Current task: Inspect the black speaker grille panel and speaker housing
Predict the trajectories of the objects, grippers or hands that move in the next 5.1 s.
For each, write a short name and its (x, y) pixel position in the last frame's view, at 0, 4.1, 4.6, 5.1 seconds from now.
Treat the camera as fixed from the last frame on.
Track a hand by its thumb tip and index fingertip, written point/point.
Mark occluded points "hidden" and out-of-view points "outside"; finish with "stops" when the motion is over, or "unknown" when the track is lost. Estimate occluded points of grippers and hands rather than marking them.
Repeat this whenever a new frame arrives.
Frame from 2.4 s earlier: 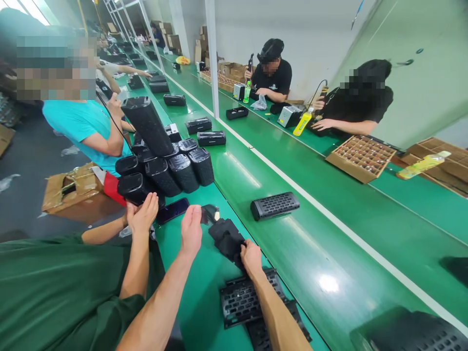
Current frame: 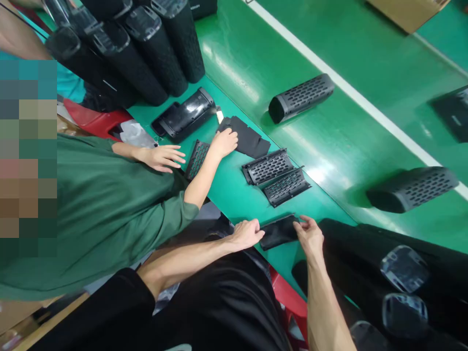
black mesh fabric sheet: (279, 231) (254, 216) (251, 211) (258, 216)
black perforated grille panel: (279, 234) (251, 216) (248, 211) (255, 216)
right hand: (295, 221)/(299, 217) (264, 213)/(271, 206) (262, 226)/(266, 220) (281, 222)/(287, 222)

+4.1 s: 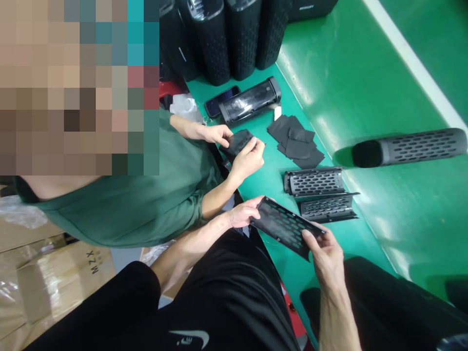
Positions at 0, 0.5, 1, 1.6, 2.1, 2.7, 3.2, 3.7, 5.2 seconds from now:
black mesh fabric sheet: (286, 227) (289, 222) (295, 230) (297, 232) (298, 237) (297, 238) (296, 239) (294, 237) (306, 245)
black perforated grille panel: (286, 227) (289, 222) (295, 230) (297, 232) (298, 236) (297, 238) (296, 239) (294, 236) (303, 241)
right hand: (303, 229)/(308, 223) (301, 243)/(303, 237) (323, 246)/(326, 248) (321, 249)/(321, 246) (328, 253)/(321, 255) (328, 249)/(322, 251) (325, 249)/(322, 251) (323, 247)/(320, 249) (349, 266)/(342, 263)

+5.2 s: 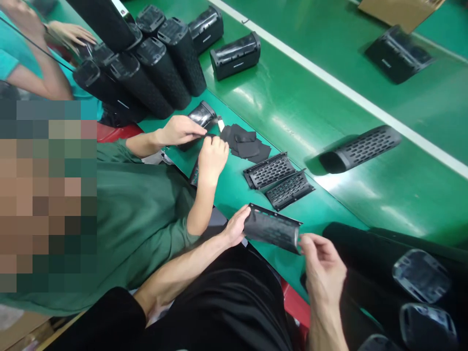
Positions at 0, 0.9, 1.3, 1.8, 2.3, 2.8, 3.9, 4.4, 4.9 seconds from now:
black mesh fabric sheet: (272, 230) (278, 234) (280, 234) (280, 234) (277, 230) (314, 243) (277, 235) stops
black perforated grille panel: (272, 228) (278, 233) (280, 233) (280, 233) (277, 230) (255, 214) (277, 234) stops
left hand: (250, 207)/(253, 206) (248, 210)/(249, 196) (255, 226)/(264, 206) (260, 223)/(265, 208) (253, 206)/(254, 202) (248, 202)/(252, 200) (261, 220)/(264, 210) (262, 216)/(263, 213) (261, 216)/(262, 214)
right hand: (302, 234)/(302, 234) (301, 236)/(301, 238) (300, 237)/(302, 237) (303, 238)/(306, 237) (303, 235)/(306, 235) (326, 243)/(328, 251) (302, 236)/(298, 244) (303, 234)/(299, 239) (300, 237)/(302, 245)

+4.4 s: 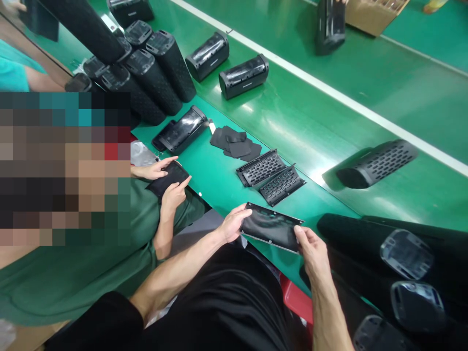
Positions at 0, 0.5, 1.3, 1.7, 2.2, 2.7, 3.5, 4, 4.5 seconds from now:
left hand: (255, 210)/(257, 208) (254, 211)/(256, 209) (260, 211)/(257, 209) (261, 207)/(258, 207) (257, 209)/(256, 203) (255, 214)/(258, 201) stops
right hand: (296, 226)/(294, 232) (294, 229)/(297, 237) (290, 225)/(291, 224) stops

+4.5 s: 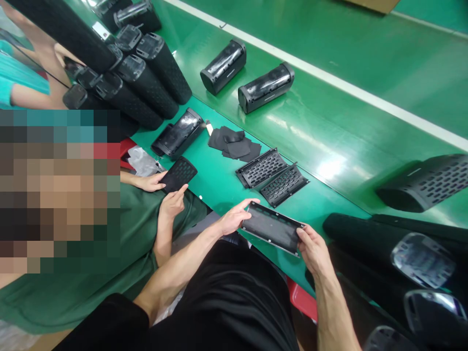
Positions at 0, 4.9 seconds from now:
left hand: (254, 218)/(259, 202) (265, 216)/(285, 204)
right hand: (295, 227)/(294, 226) (276, 231)/(311, 203)

